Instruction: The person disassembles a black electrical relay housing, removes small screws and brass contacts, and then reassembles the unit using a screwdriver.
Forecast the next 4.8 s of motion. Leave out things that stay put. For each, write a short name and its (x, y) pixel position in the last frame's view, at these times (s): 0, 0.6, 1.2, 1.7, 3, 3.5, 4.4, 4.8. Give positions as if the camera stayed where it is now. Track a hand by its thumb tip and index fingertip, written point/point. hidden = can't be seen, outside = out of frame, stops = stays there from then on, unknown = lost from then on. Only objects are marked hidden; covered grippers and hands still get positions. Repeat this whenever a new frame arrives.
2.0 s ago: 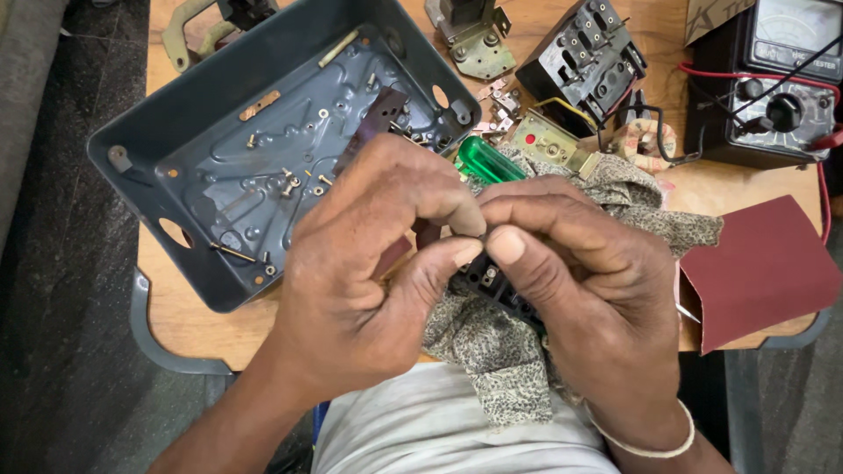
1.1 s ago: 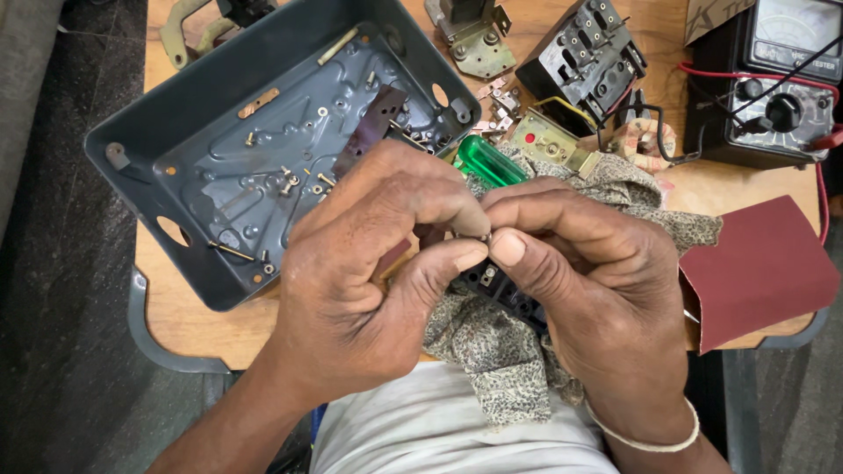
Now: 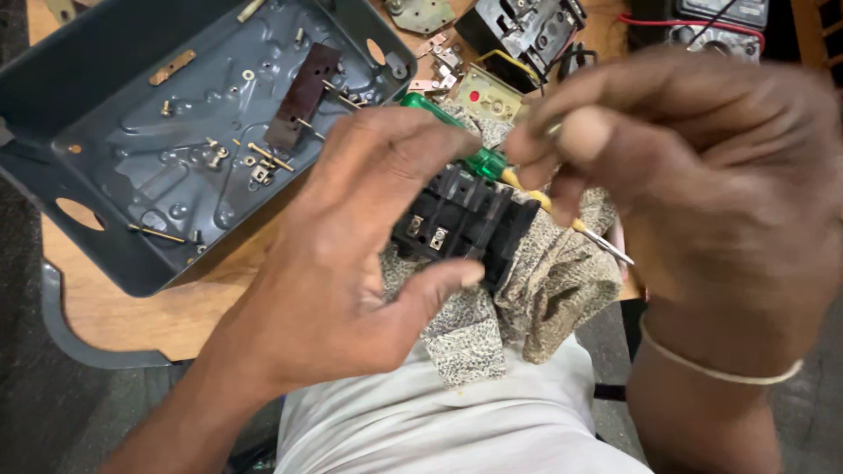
black relay housing: (464, 226) (472, 219) (483, 233) (494, 233) (464, 173) (452, 170) stops
small screw with washer: (553, 130) (593, 202) (552, 245) (565, 247) (510, 204) (453, 204) (454, 209) (458, 213)
left hand: (468, 276)/(465, 146) (432, 270)/(459, 216) (443, 268)/(461, 245) (445, 292)/(449, 244) (399, 172)/(465, 166) (408, 179)/(462, 170) (422, 181)/(460, 176) (433, 186)/(465, 185)
right hand: (574, 123)/(554, 111) (604, 193)/(587, 197) (564, 246)/(558, 232) (578, 243)/(568, 229) (523, 209)/(524, 189) (467, 217)/(476, 190) (474, 220)/(472, 198) (469, 218)/(477, 199)

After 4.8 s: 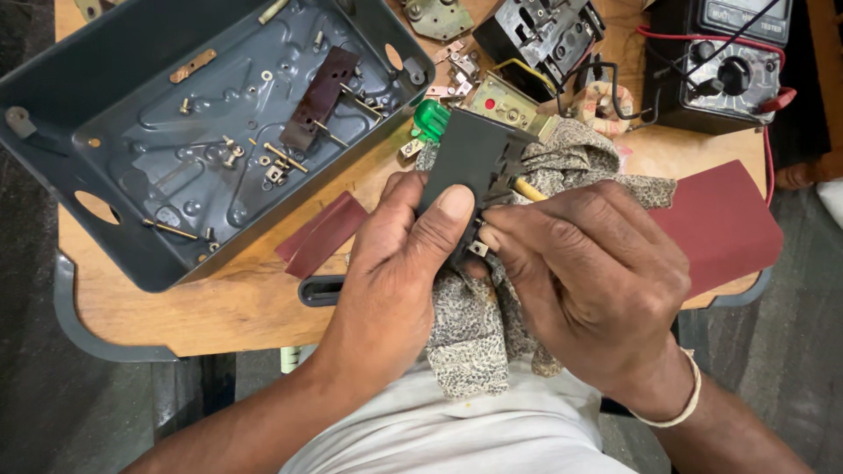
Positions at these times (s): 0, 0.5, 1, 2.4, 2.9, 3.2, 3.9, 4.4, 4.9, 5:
green-handled screwdriver: (522, 186) (522, 186) (522, 186) (522, 186) (522, 186) (522, 186) (522, 186) (522, 186) (534, 178) (543, 168)
small screw with washer: (479, 221) (480, 217) (482, 215) hidden hidden hidden (472, 207) (462, 200) (451, 194) (451, 193)
left hand: (456, 194)/(484, 193) (453, 189)/(486, 188) (452, 191)/(488, 190) (443, 192)/(487, 184) (440, 189)/(486, 180) (438, 189)/(484, 179) (426, 182)/(489, 177) (450, 200)/(486, 170) (421, 198)/(481, 163) (414, 198)/(479, 160)
right hand: (490, 227)/(500, 209) (488, 224)/(503, 203) (488, 222)/(505, 204) (483, 224)/(500, 204) (482, 223)/(501, 205) (486, 219)/(497, 198) (524, 199)/(517, 190) (624, 185)/(620, 174) (584, 219)/(593, 200) (596, 210)/(604, 187)

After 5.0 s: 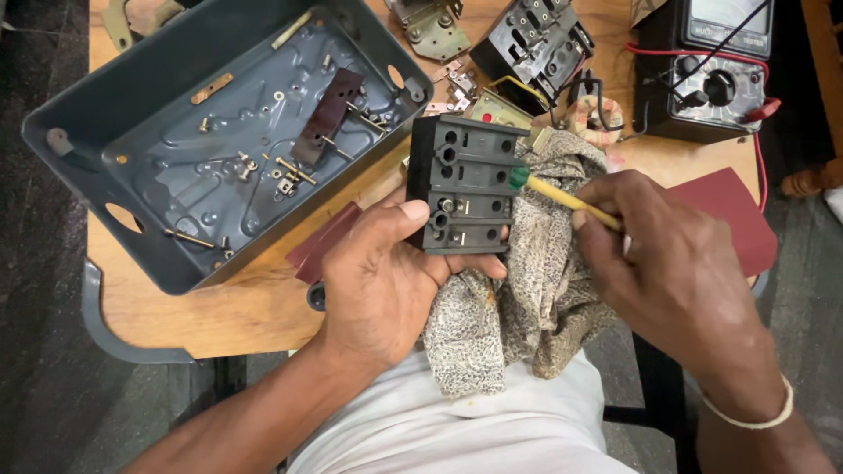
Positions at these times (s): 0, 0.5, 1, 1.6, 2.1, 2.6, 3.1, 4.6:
green-handled screwdriver: (531, 182) (599, 176) (768, 161) (710, 176) (699, 199) (697, 210) (698, 208) (685, 182)
right hand: (586, 220)/(593, 199) (642, 212)/(647, 206) (765, 201)/(712, 228) (634, 176)/(636, 164) (588, 194)/(614, 187) (575, 197)/(608, 189) (572, 187)/(613, 182) (538, 194)/(572, 138)

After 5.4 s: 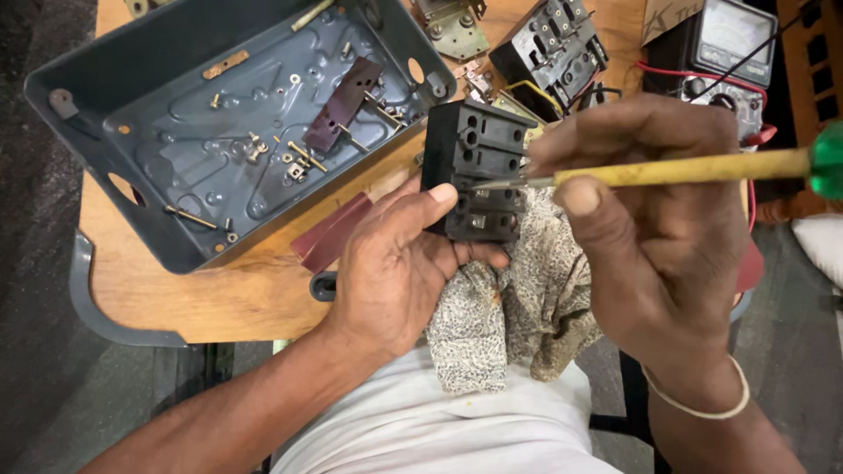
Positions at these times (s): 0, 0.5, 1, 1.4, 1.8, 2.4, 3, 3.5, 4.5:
black relay housing: (477, 171) (465, 201) (489, 177) (512, 172) (544, 113) (532, 108) (532, 108) (531, 106) (575, 190)
green-handled screwdriver: (751, 166) (656, 162) (661, 142) (777, 165) outside outside (762, 6) (764, 50) (654, 185)
left hand: (439, 192)/(484, 172) (423, 210)/(468, 193) (437, 184)/(488, 181) (456, 173)/(512, 176) (495, 109)/(545, 117) (486, 84)/(534, 91) (485, 79)/(536, 103) (483, 83)/(531, 99) (517, 268)/(548, 191)
right hand: (569, 174)/(592, 141) (531, 183)/(537, 133) (542, 170)/(543, 147) (641, 185)/(643, 133) (693, 42)/(671, 35) (640, 34)/(622, 28) (619, 67)/(617, 47) (612, 88)/(626, 70) (674, 244)/(683, 226)

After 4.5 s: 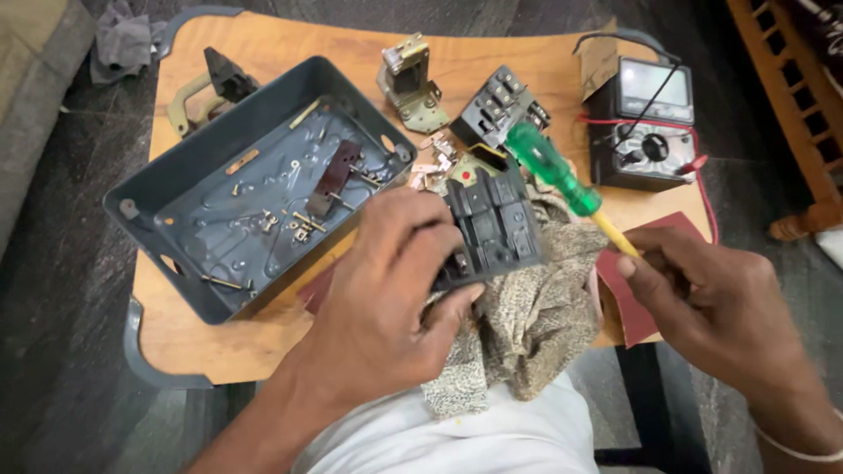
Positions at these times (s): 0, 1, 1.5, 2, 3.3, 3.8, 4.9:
black relay housing: (485, 230) (471, 254) (458, 253) (450, 269) (440, 256) (445, 269) (449, 283)
green-handled screwdriver: (595, 215) (525, 247) (521, 256) stops
left hand: (457, 297)/(455, 234) (432, 273)/(457, 231) (422, 310)/(448, 244) (424, 307)/(448, 246) (417, 309)/(440, 237) (429, 325)/(441, 244) (435, 351)/(449, 267)
right hand: (619, 264)/(628, 247) (553, 250)/(558, 238) (499, 242)/(504, 230) (335, 195)/(322, 169) (421, 132)/(413, 118) (444, 154)/(459, 142) (443, 161)/(433, 155)

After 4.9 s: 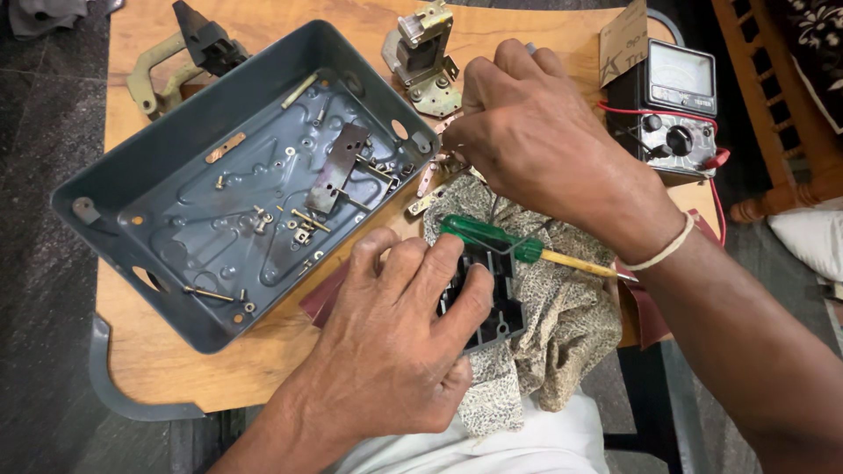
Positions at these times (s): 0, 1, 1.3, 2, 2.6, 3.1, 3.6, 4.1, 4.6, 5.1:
black relay housing: (477, 292) (482, 297) (480, 299) (467, 339) (414, 242) (430, 230) (456, 217) (479, 207) (539, 245) (512, 251)
small metal contact: hidden hidden hidden hidden hidden (529, 127) (558, 209) (594, 201) (588, 226) (587, 219)
left hand: (458, 365)/(481, 276) (457, 362)/(481, 279) (456, 363)/(482, 280) (441, 411)/(469, 309) (366, 272)/(410, 197) (388, 254)/(435, 182) (424, 261)/(454, 169) (495, 290)/(479, 175) (568, 342)/(489, 171) (489, 309)/(512, 163)
right hand: (463, 152)/(451, 145) (452, 178)/(452, 157) (452, 173)/(454, 159) (460, 174)/(462, 163) (469, 160)/(474, 144) (548, 124)/(526, 108) (588, 211)/(545, 193) (619, 202)/(572, 189) (615, 222)/(570, 216) (612, 220)/(570, 201)

